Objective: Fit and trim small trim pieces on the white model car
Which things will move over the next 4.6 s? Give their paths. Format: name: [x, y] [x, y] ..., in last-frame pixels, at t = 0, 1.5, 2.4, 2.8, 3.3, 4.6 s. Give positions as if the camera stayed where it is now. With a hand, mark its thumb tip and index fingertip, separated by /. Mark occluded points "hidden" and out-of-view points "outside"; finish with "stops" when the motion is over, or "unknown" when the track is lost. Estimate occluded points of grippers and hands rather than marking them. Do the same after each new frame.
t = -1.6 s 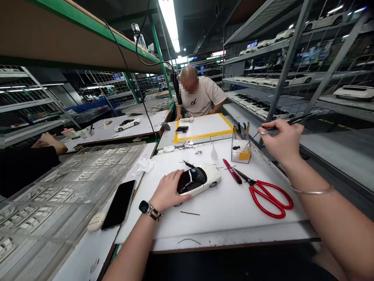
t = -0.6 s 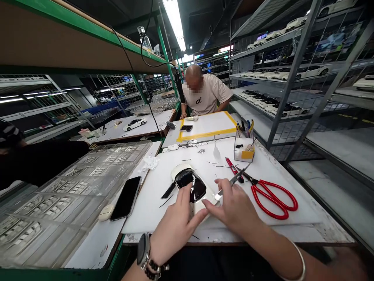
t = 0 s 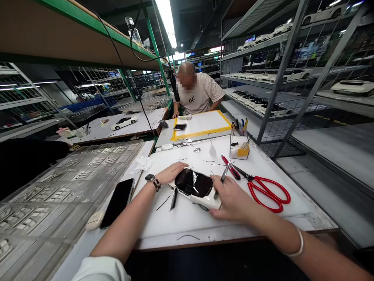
white model car with black roof: [196, 187] [204, 174] stops
black metal tweezers: [224, 175] [234, 186] [216, 185] [228, 166] [228, 180] [225, 164]
left hand: [185, 164]/[190, 166] [205, 199]/[187, 178] [210, 199]/[189, 182] stops
right hand: [210, 208]/[210, 179] [223, 177]/[231, 183] [213, 176]/[216, 184] [221, 167]/[225, 168] [221, 173]/[228, 180] [221, 166]/[222, 164]

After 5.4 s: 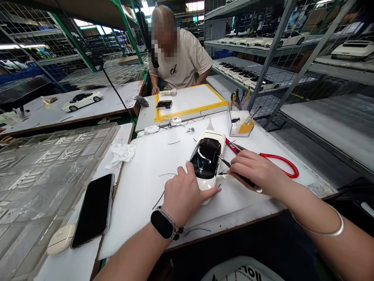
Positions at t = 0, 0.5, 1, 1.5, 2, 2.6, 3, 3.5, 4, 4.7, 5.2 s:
white model car with black roof: [207, 158] [205, 160] [204, 161] [204, 165] [203, 163] [204, 165] [197, 166] [193, 164] [194, 164] stops
black metal tweezers: [240, 175] [231, 176] [234, 165] [240, 174] [231, 176] [244, 178] [284, 190] [269, 182] [230, 160] [227, 166] [240, 148]
left hand: [218, 187]/[189, 172] [220, 188]/[190, 168] [222, 190]/[192, 170] [223, 190]/[193, 167] [224, 188]/[193, 166] [219, 203]/[193, 160] [207, 189]/[184, 154] [203, 182]/[178, 157] [203, 183]/[179, 158] [205, 184]/[181, 160] [207, 186]/[182, 159]
right hand: [234, 170]/[234, 176] [226, 172]/[230, 177] [223, 165]/[231, 169] [228, 173]/[234, 175] [222, 174]/[228, 178] [229, 175]/[239, 178] [258, 175]/[274, 180] [247, 171]/[259, 176] [217, 157]/[227, 161] [214, 159]/[224, 165] [222, 147]/[234, 150]

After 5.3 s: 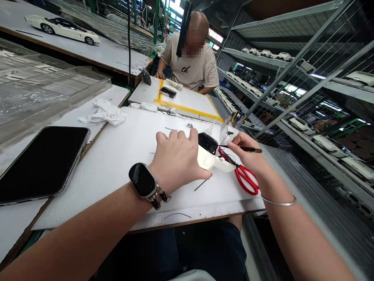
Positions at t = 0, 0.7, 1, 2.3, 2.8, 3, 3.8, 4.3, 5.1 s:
white model car with black roof: [205, 149] [204, 149] [204, 149] [197, 154] [197, 153] [197, 154] [207, 152] [207, 150] [211, 150]
black metal tweezers: [242, 148] [245, 144] [244, 147] [233, 159] [232, 159] [232, 159] [236, 159] [234, 159] [231, 158]
left hand: [210, 170]/[193, 141] [208, 170]/[192, 138] [209, 170]/[193, 140] [185, 180]/[182, 146] [184, 179]/[181, 146] [184, 179]/[181, 146] [210, 153]/[215, 152] [207, 150]/[201, 155] [209, 150]/[202, 158]
right hand: [228, 144]/[236, 148] [234, 140]/[240, 144] [235, 144]/[242, 147] [226, 152]/[229, 159] [225, 152]/[228, 158] [226, 153]/[229, 158] [234, 154]/[234, 159] [230, 149]/[230, 159] [229, 151]/[228, 160]

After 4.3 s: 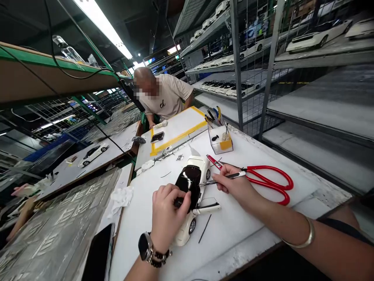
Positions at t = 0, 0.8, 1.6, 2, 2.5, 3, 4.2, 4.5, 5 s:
white model car with black roof: [188, 191] [189, 192] [191, 192] [190, 192] [188, 193] [182, 194] [179, 197] [180, 197] [174, 198]
black metal tweezers: [224, 178] [220, 180] [219, 186] [221, 178] [222, 189] [211, 153] [177, 154] [173, 155] [194, 160]
left hand: [187, 192]/[185, 200] [184, 196]/[182, 210] [193, 187]/[198, 187] [189, 197]/[195, 197] [192, 196]/[197, 190] [193, 204]/[197, 205] stops
right hand: [211, 172]/[223, 179] [210, 177]/[220, 182] [211, 183]/[222, 185] [213, 173]/[222, 180] [213, 186]/[224, 187] [197, 156]/[203, 155] [173, 158]/[175, 156] [168, 159]/[172, 156] [187, 161]/[201, 155]

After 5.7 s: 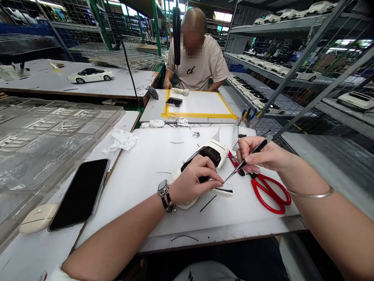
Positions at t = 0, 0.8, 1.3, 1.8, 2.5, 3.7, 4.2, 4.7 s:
white model car with black roof: [200, 169] [200, 167] [204, 168] [203, 168] [203, 169] [207, 169] [208, 169] [209, 167]
black metal tweezers: [248, 159] [262, 177] [259, 196] [264, 192] [279, 200] [248, 183] stops
large red-handled scissors: [265, 186] [265, 186] [265, 186] [265, 186] [265, 186] [259, 183] [267, 189] [280, 198]
left hand: [222, 184]/[223, 185] [221, 181]/[221, 181] [220, 180]/[221, 180] [220, 181]/[220, 168] [214, 171]/[215, 165] [215, 178]/[216, 181] [215, 180]/[214, 182] [215, 181]/[219, 182]
right hand: [245, 161]/[250, 159] [259, 180]/[264, 175] [255, 198]/[259, 195] [258, 193]/[266, 192] [255, 195]/[265, 195] [266, 190]/[264, 184] unknown

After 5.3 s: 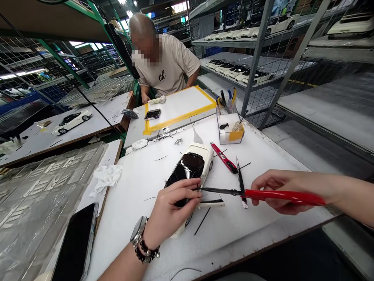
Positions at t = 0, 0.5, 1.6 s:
right hand: [267, 206]/[255, 205] [266, 207]/[253, 205] [254, 202]/[254, 206]

